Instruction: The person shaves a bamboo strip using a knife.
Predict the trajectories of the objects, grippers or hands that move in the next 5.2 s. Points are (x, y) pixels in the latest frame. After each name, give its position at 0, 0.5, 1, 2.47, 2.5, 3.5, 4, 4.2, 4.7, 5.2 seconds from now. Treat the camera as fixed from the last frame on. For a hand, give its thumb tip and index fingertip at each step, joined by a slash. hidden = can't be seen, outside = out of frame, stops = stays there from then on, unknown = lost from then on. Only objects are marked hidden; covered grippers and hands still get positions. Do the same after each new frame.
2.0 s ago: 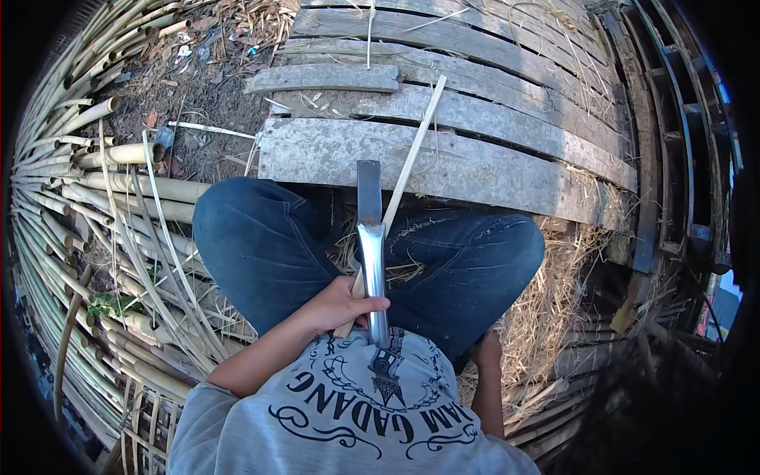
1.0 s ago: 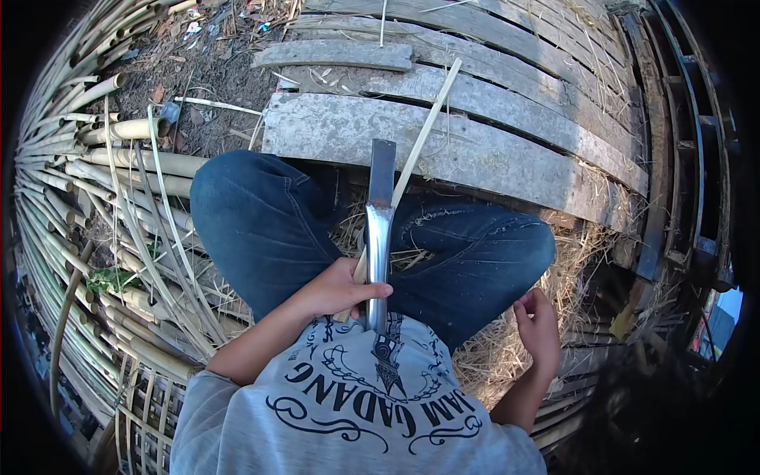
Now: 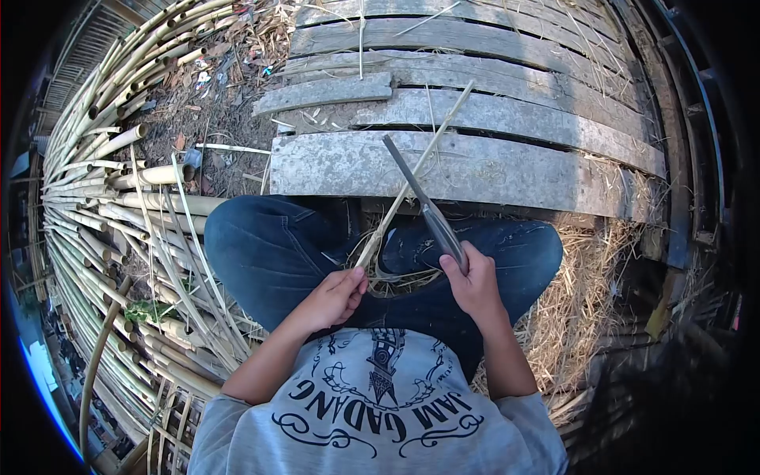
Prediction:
metal knife with silver handle: (430, 211) (443, 192) (427, 208) (444, 190) (434, 199) (440, 191) (468, 172) (447, 193) (433, 193) (404, 219)
thin bamboo strip: (406, 186) (399, 202) (385, 227) (381, 230) (381, 229) (379, 229) (375, 233) (380, 229) (360, 223) (362, 219)
left hand: (359, 266)/(361, 293) (351, 295)/(350, 313) (329, 321)/(327, 337) (319, 327)/(315, 345) (318, 327)/(314, 344) (322, 329)/(317, 341) (315, 331)/(311, 336) (318, 326)/(314, 332) (291, 313)/(281, 313) (282, 314)/(275, 308)
right hand: (442, 253)/(457, 265) (458, 222)/(483, 236) (453, 237)/(483, 245) (455, 227)/(477, 243) (450, 233)/(472, 247) (453, 226)/(468, 246) (472, 205)/(486, 224) (455, 228)/(471, 243) (447, 237)/(439, 233) (424, 275)/(435, 257)

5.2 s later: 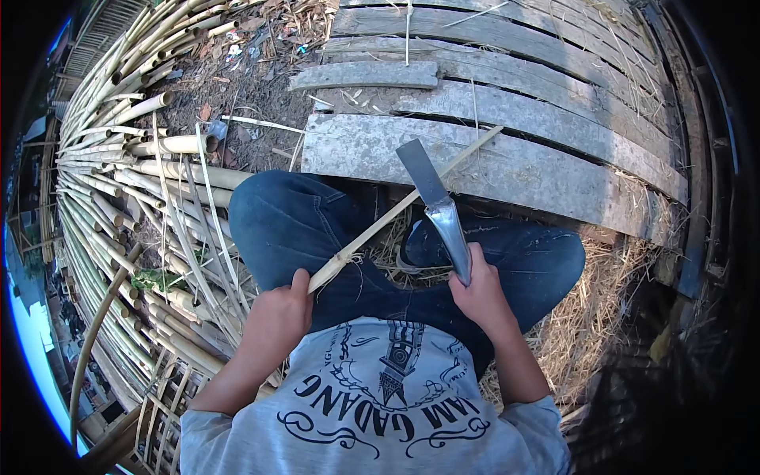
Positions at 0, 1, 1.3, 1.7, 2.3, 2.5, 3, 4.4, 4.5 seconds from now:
metal knife with silver handle: (441, 211) (432, 228) (462, 200) (473, 190) (437, 221) (469, 188) (468, 192) (495, 183) (489, 186)
right hand: (454, 271)/(467, 254) (448, 289)/(457, 268) (462, 264)/(476, 245) (472, 251)/(485, 235) (444, 285)/(457, 262) (472, 252)/(482, 233) (473, 254)/(483, 235) (491, 248)/(499, 230) (490, 248)/(496, 231)

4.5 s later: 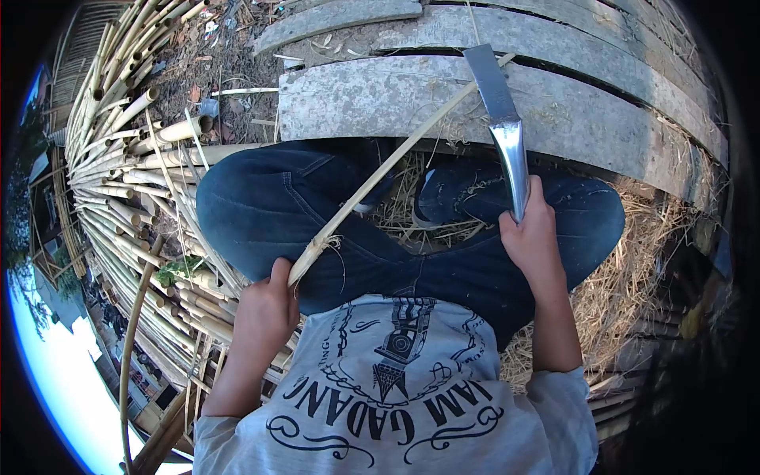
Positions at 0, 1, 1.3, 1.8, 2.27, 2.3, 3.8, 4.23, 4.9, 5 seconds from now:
metal knife with silver handle: (506, 131) (501, 126) (497, 129) (483, 137) (445, 158) (440, 160) (508, 122) (491, 127) (479, 129) (496, 115)
right hand: (511, 210)/(519, 188) (511, 204)/(521, 178) (515, 203)/(521, 180) (490, 217)/(502, 189) (469, 233)/(479, 205) (464, 239)/(474, 210) (503, 188)/(518, 182) (500, 195)/(514, 185) (488, 199)/(503, 186) (494, 190)/(509, 178)

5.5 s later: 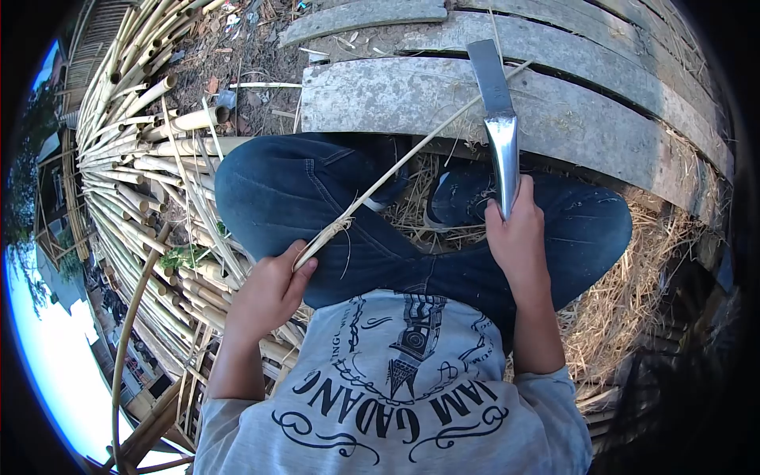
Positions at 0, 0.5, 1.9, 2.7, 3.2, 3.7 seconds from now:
metal knife with silver handle: (501, 126) (504, 147) (521, 127) (515, 132) (527, 129) (482, 153)
right hand: (494, 200)/(510, 184) (493, 228)/(508, 209) (522, 208)/(529, 183) (516, 216)/(525, 191) (524, 214)/(531, 188) (504, 232)/(509, 203)

